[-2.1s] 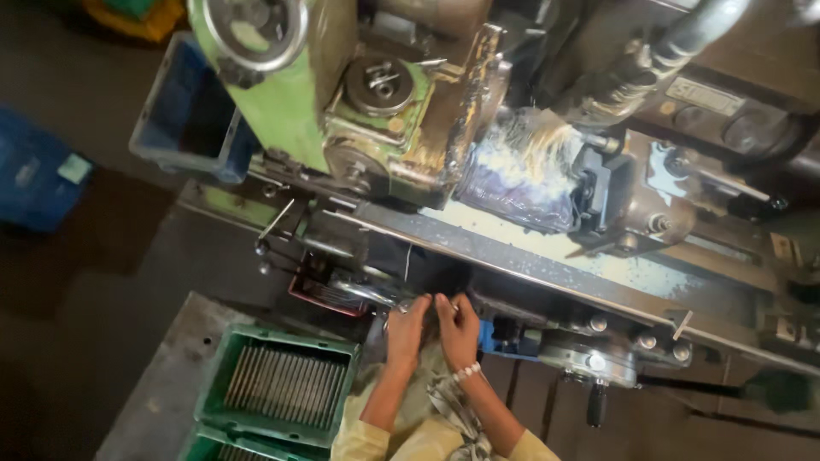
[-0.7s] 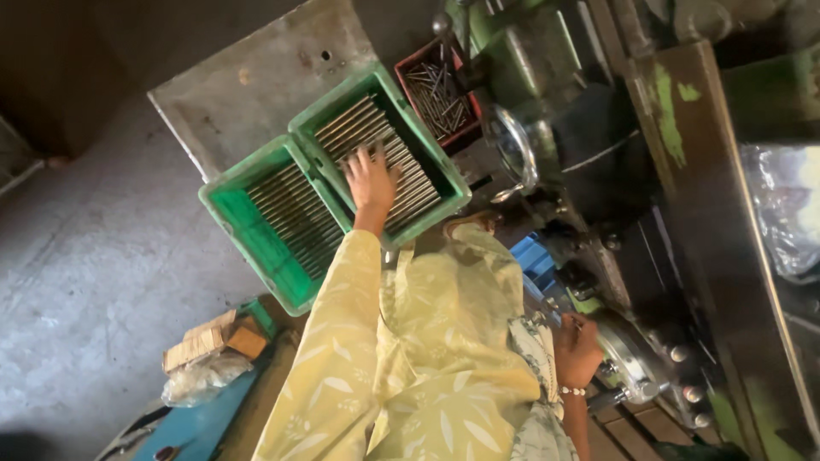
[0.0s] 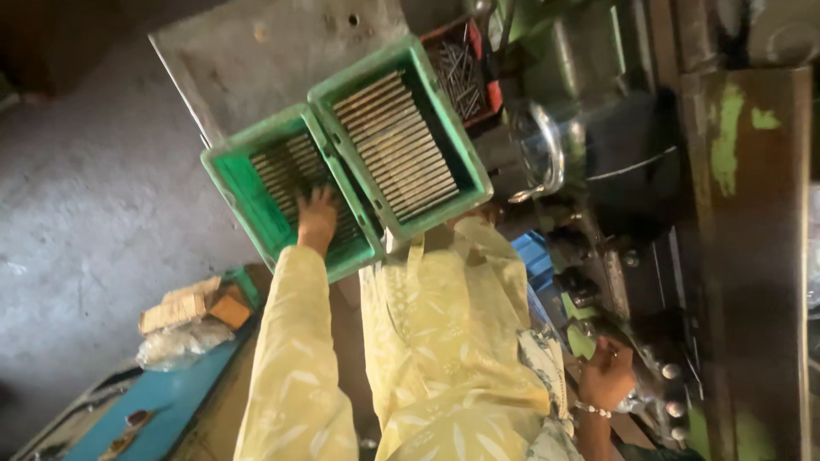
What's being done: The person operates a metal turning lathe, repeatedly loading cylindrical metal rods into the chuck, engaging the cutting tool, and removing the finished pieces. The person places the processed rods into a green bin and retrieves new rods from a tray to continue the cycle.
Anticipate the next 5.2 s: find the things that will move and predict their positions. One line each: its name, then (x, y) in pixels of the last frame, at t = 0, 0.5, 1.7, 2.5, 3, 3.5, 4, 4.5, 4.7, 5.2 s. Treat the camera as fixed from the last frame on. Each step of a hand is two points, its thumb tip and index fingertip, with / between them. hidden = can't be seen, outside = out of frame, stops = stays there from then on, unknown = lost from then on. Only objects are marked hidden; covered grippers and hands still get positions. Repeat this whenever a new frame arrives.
steel rod: hidden (312, 192) (643, 388) hidden hidden hidden (726, 412) outside outside outside
small metal driving dog clamp: hidden hidden (641, 373) (602, 434) (576, 311) (609, 319) (772, 386) outside outside outside
left hand: (333, 205)/(335, 192) (326, 199)/(326, 185) (648, 354)/(631, 366) outside/(643, 444) (596, 329)/(582, 317) (614, 340)/(600, 335) (775, 416)/(742, 405) outside outside outside
right hand: (599, 341)/(606, 345) (583, 338)/(589, 338) (640, 398)/(660, 405) (615, 421)/(596, 436) (617, 382)/(624, 381) (680, 435)/(700, 439) outside outside outside outside

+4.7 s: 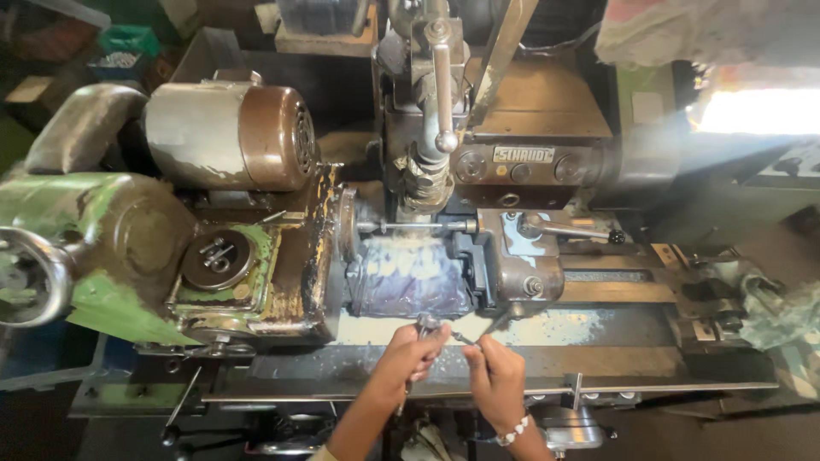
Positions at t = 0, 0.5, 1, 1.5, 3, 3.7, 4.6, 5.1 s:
steel rod: (411, 371) (421, 253) (426, 225) (422, 227) (402, 220) (412, 213) stops
steel rod: (410, 227) (410, 227) (417, 222) (422, 248) (409, 239) (413, 229) (407, 235) (403, 247)
small metal driving dog clamp: (427, 324) (397, 233) (400, 225) (402, 219) (376, 224) stops
tailstock lever with black knob: (573, 230) (566, 214) (560, 229) (563, 220) (559, 220) (562, 226) (567, 220) (572, 218)
left hand: (443, 330)/(435, 347) (414, 241)/(407, 238) (408, 214)/(406, 213) (405, 230)/(401, 231) (388, 226)/(385, 228) (387, 222)/(392, 223) (383, 224)/(387, 223) (381, 224)/(384, 225)
right hand: (464, 344)/(484, 361) (565, 226)/(588, 222) (591, 242)/(598, 243) (591, 225)/(595, 220) (588, 227)/(592, 219) (589, 243)/(599, 243) (592, 231)/(605, 220) (691, 317)/(681, 318)

